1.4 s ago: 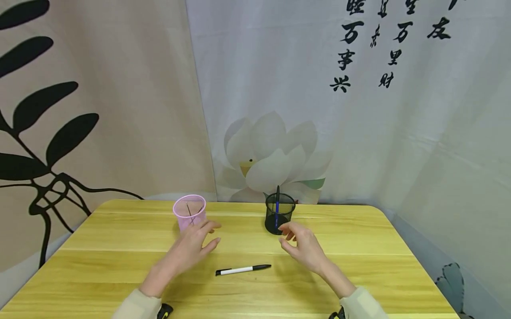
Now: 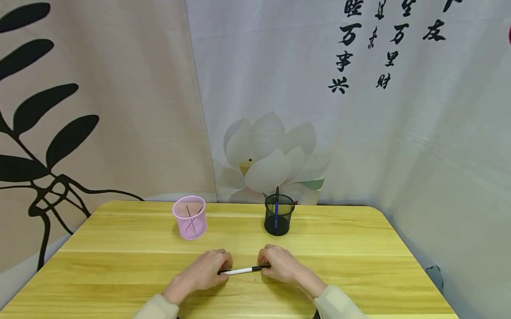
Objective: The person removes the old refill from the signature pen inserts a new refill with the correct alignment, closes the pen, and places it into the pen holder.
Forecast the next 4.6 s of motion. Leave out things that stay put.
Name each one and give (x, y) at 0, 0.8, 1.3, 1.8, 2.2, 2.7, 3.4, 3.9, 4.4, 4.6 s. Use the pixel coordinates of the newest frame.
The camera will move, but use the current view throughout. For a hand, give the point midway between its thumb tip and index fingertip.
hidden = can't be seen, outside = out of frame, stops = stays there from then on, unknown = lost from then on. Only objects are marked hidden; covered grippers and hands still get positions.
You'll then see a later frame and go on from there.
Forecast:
white pen barrel with black clip: (236, 271) (236, 271) (236, 263) (235, 255) stops
black pen grip and tip section: (260, 268) (261, 267) (261, 260) (260, 254) stops
left hand: (224, 272) (225, 272) (228, 264) (232, 258) (232, 256) stops
right hand: (257, 267) (257, 269) (256, 260) (254, 255) stops

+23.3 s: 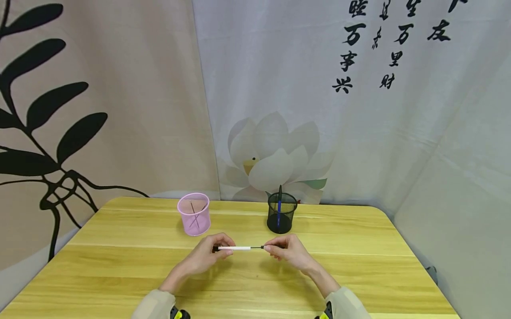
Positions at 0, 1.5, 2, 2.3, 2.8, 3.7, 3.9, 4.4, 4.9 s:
left hand: (229, 250) (219, 248) (222, 253) (222, 254) (226, 254) (228, 257) (227, 257) (228, 253) (231, 238)

